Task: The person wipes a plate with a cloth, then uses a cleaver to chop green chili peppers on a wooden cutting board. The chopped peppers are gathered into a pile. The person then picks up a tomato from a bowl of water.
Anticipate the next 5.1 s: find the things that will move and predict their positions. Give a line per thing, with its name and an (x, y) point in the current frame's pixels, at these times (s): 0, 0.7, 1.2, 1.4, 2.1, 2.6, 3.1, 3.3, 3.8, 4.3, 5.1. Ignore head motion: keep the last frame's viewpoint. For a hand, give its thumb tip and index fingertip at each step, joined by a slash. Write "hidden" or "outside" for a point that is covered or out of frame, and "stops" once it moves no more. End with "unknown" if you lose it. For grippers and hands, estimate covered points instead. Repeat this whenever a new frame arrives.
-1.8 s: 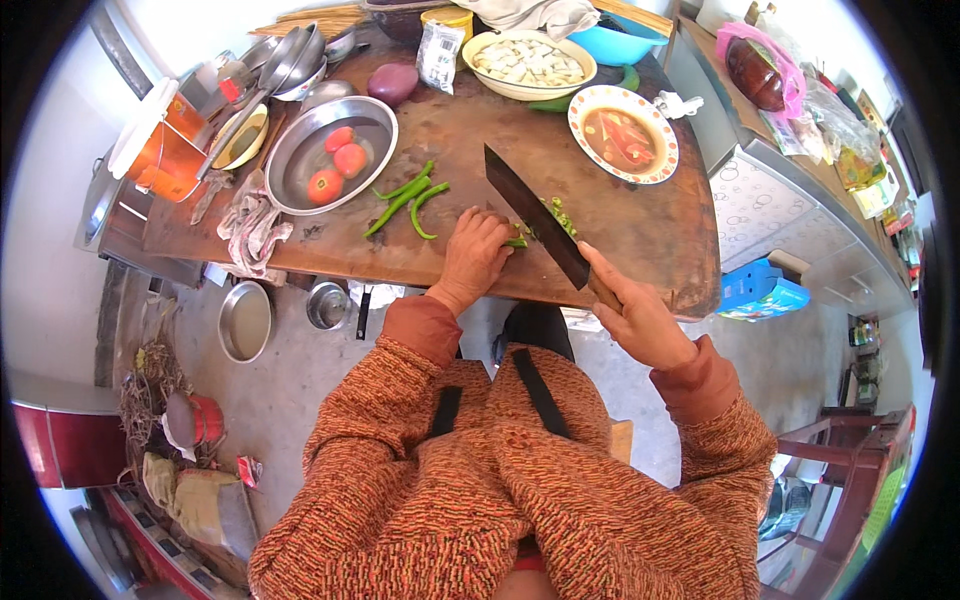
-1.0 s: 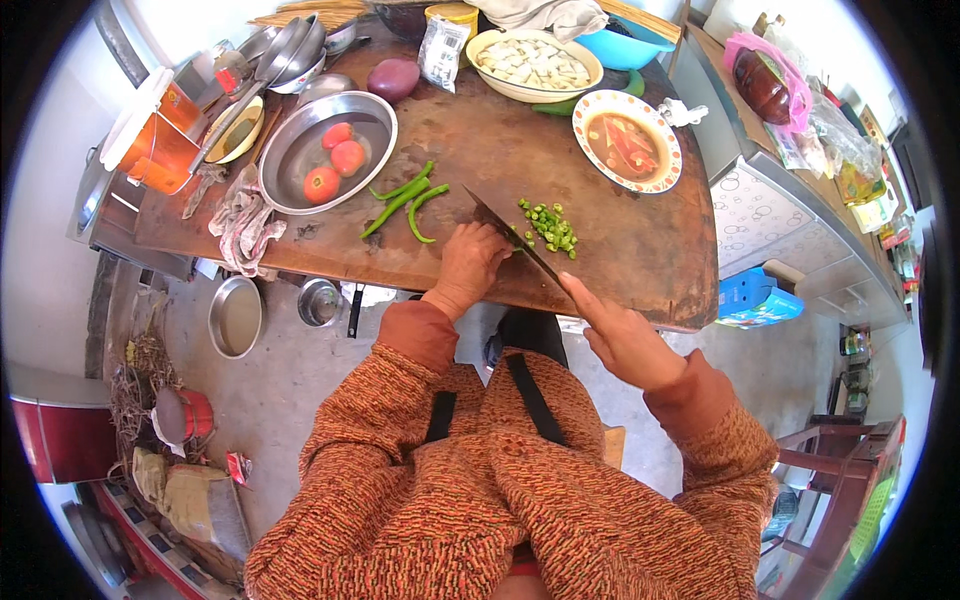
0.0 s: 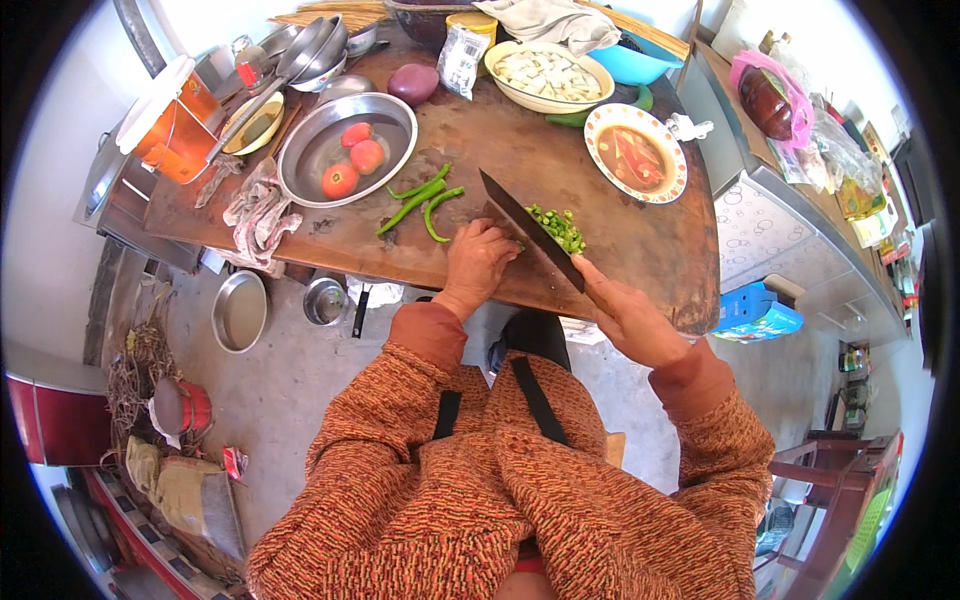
cleaver with wooden handle: (537, 237) (531, 234) (509, 237) (532, 232) (518, 227) (507, 262) (515, 250) (509, 257) (502, 256) (514, 276) (558, 251)
partly cut green chili peppers: (514, 244) (509, 241) (501, 249) (498, 253) (491, 250) (487, 252) (482, 254) (485, 255) hidden hidden hidden
bunch of long green chili peppers: (422, 201) (422, 201) (422, 201) (422, 201) (422, 201) (422, 201) (422, 201) (422, 201) (422, 201) (430, 188) (462, 214)
left hand: (512, 252)/(513, 249) (507, 257)/(506, 250) (501, 259)/(501, 253) (500, 259)/(497, 248) (494, 258)/(491, 245) (483, 259)/(487, 255) (474, 259)/(476, 247) (474, 258)/(478, 248) (472, 259)/(478, 252) (435, 202)/(426, 188) (473, 224)/(470, 206)
right hand: (596, 309)/(579, 253) (589, 313)/(572, 255) (566, 314)/(553, 251) (584, 312)/(573, 250) (574, 309)/(560, 241) (559, 344)/(544, 280) (570, 342)/(557, 271) (563, 345)/(551, 276) (549, 341)/(544, 273) (561, 361)/(562, 294) (593, 338)/(600, 276)

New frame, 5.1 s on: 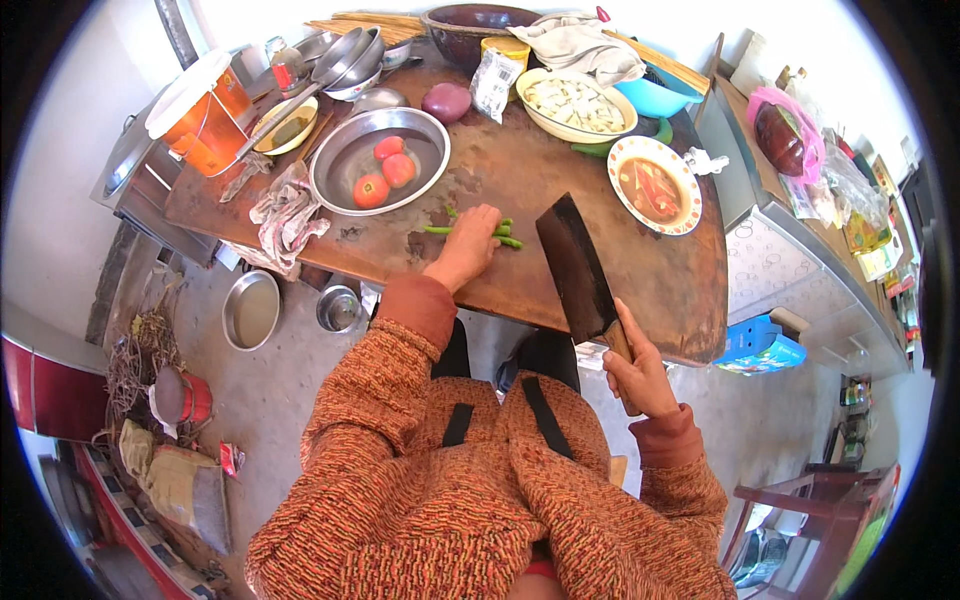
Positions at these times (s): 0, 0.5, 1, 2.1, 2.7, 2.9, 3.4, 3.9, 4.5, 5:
cleaver with wooden handle: (579, 274) (577, 270) (577, 271) (553, 279) (543, 271) (547, 260) (539, 267) (550, 265) (550, 250) (533, 252)
bunch of long green chili peppers: (487, 232) (509, 266) (511, 270) (506, 271) (505, 272) (507, 271) (506, 273) (502, 272) stops
left hand: (497, 243)/(497, 226) (522, 282)/(525, 265) (522, 282)/(528, 266) (531, 283)/(528, 272) (529, 283)/(532, 270) (528, 282)/(532, 269) (527, 282)/(530, 270) stops
right hand: (607, 359)/(617, 301) (607, 369)/(615, 307) (608, 374)/(615, 312) (594, 368)/(592, 308) (592, 369)/(584, 309) (591, 345)/(586, 287) (593, 368)/(583, 308) (602, 355)/(594, 293) (598, 329)/(590, 269) (582, 330)/(573, 269)

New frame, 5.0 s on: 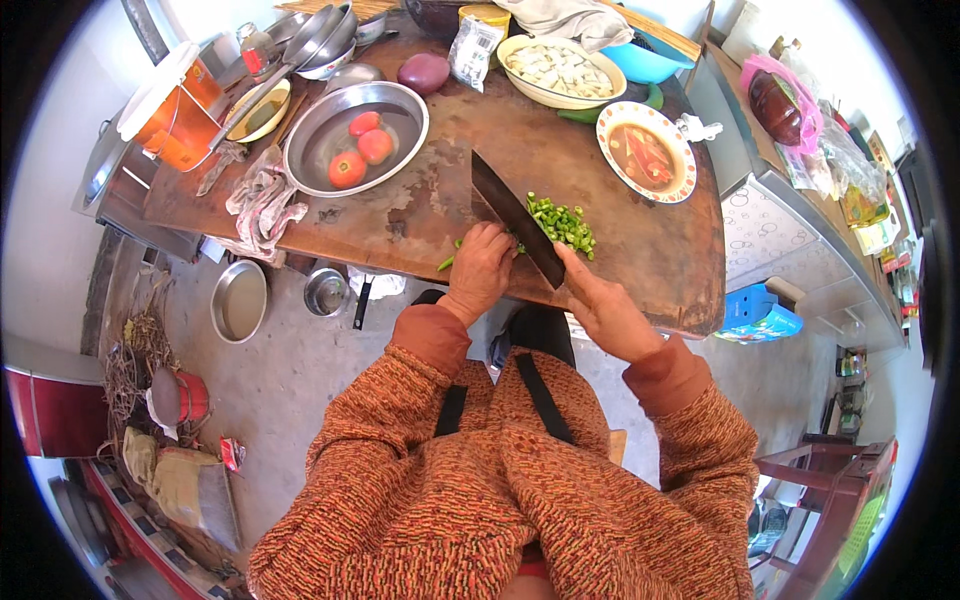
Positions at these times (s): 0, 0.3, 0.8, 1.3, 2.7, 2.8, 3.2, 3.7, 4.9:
cleaver with wooden handle: (521, 225) (526, 244) (525, 220) (543, 236) (539, 230) (532, 242) (533, 218) (507, 221) (546, 212)
bunch of long green chili peppers: (483, 250) (481, 251) (483, 253) (511, 249) (518, 243) (523, 248) (525, 245) (516, 248) (510, 247)
right hand: (575, 305)/(564, 242) (588, 330)/(573, 264) (572, 296)/(564, 234) (598, 328)/(588, 260) (597, 320)/(582, 255) (595, 332)/(578, 268) (584, 301)/(572, 242) (569, 313)/(546, 254) (587, 294)/(583, 230)

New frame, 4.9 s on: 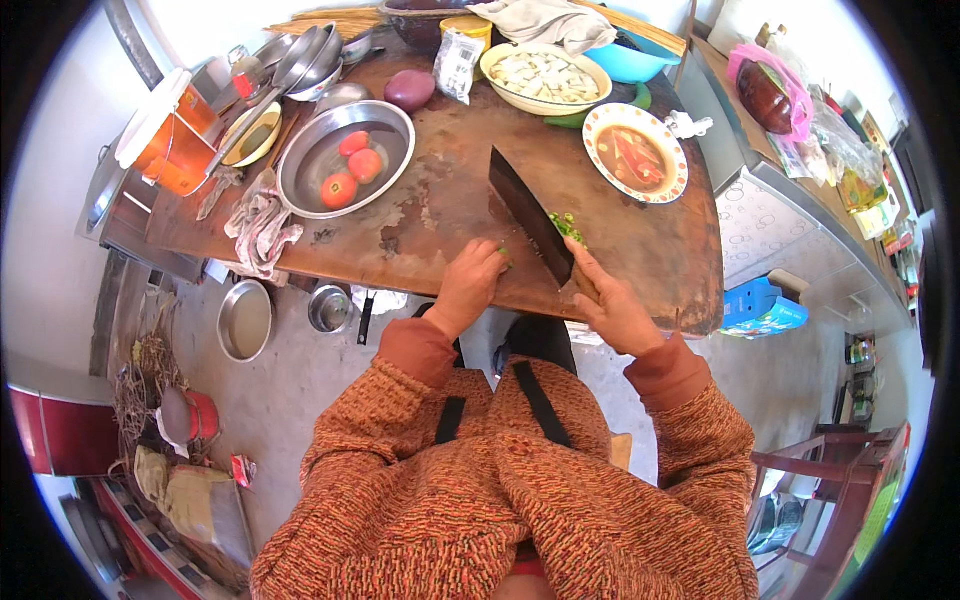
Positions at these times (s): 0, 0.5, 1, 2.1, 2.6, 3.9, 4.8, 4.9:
cleaver with wooden handle: (534, 222) (526, 248) (530, 232) (503, 239) (506, 246) (508, 241) (492, 250) (491, 249)
right hand: (580, 301)/(572, 238) (583, 336)/(568, 271) (583, 314)/(570, 253) (566, 327)/(546, 271) (577, 337)/(553, 280) (577, 322)/(553, 260) (567, 341)/(542, 278) (562, 333)/(535, 273)

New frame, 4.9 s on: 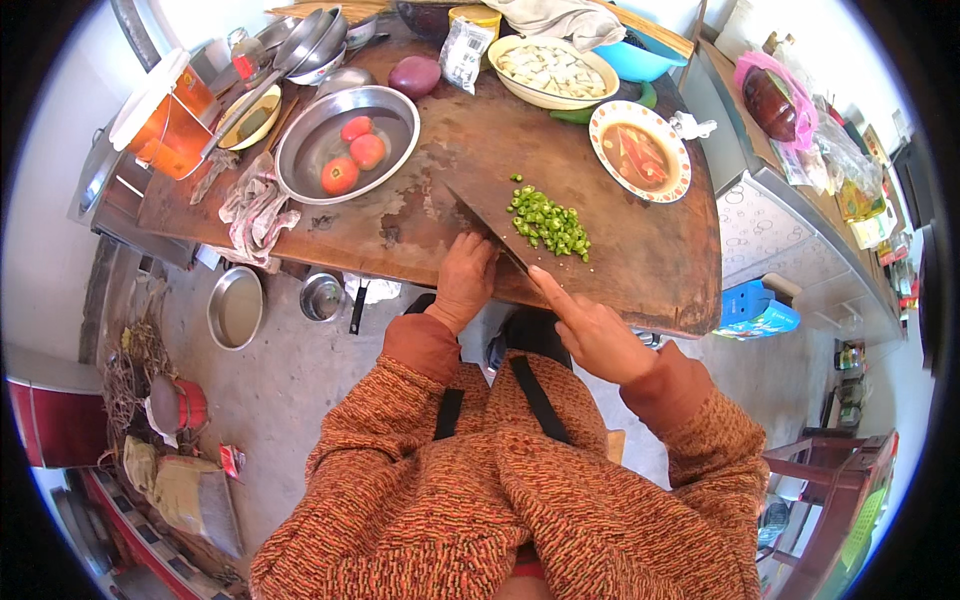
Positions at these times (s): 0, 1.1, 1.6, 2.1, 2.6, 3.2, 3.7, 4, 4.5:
cleaver with wooden handle: (495, 238) (517, 217) (532, 243) (543, 218) (516, 219) (504, 224) (517, 241) (514, 207) (501, 231)
left hand: (490, 255)/(493, 250) (520, 247)/(522, 244) (519, 249)/(516, 245) (509, 250)/(515, 245) (507, 249)/(512, 244) (508, 251)/(508, 246) (504, 252)/(504, 248) (506, 255)/(502, 246) (496, 250)/(497, 247)
right hand: (563, 327)/(540, 264) (574, 301)/(560, 240) (587, 325)/(574, 261) (597, 300)/(583, 239) (576, 295)/(561, 235) (572, 305)/(553, 245) (577, 321)/(559, 259) (567, 285)/(556, 224) (560, 311)/(547, 246)

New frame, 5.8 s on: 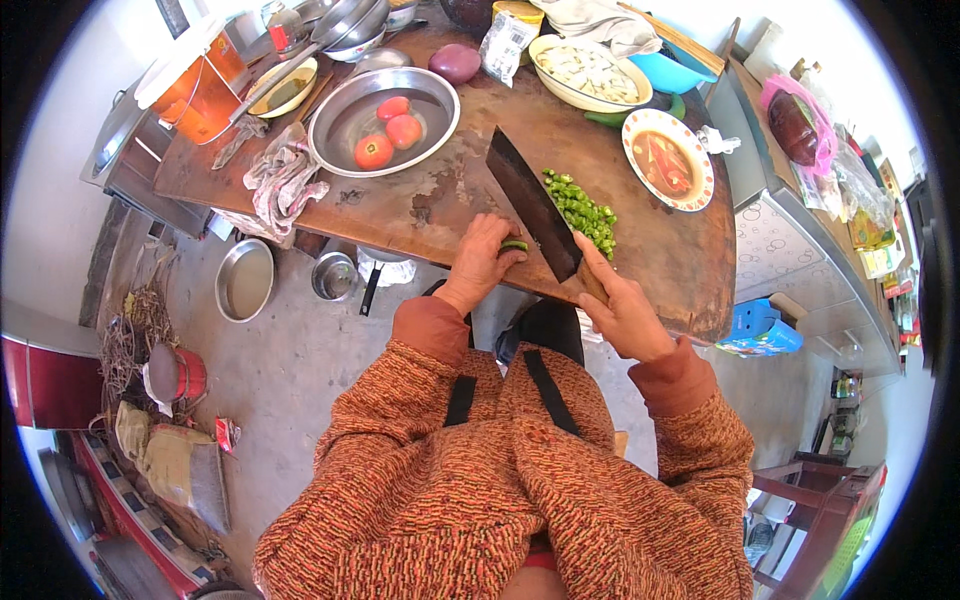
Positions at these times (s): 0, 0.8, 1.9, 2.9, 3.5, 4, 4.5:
cleaver with wooden handle: (537, 211) (546, 210) (532, 229) (514, 212) (499, 209) (501, 208) (541, 202)
left hand: (519, 252)/(514, 237) (515, 247)/(513, 241) (516, 247)/(516, 243) (510, 251)/(509, 245) (508, 256)/(505, 244) (500, 254)/(499, 247) (502, 253)/(495, 243)
right hand: (584, 303)/(581, 235) (585, 298)/(583, 232) (572, 317)/(568, 245) (562, 291)/(554, 220) (543, 287)/(538, 223) (543, 292)/(541, 222) (613, 289)/(603, 244)

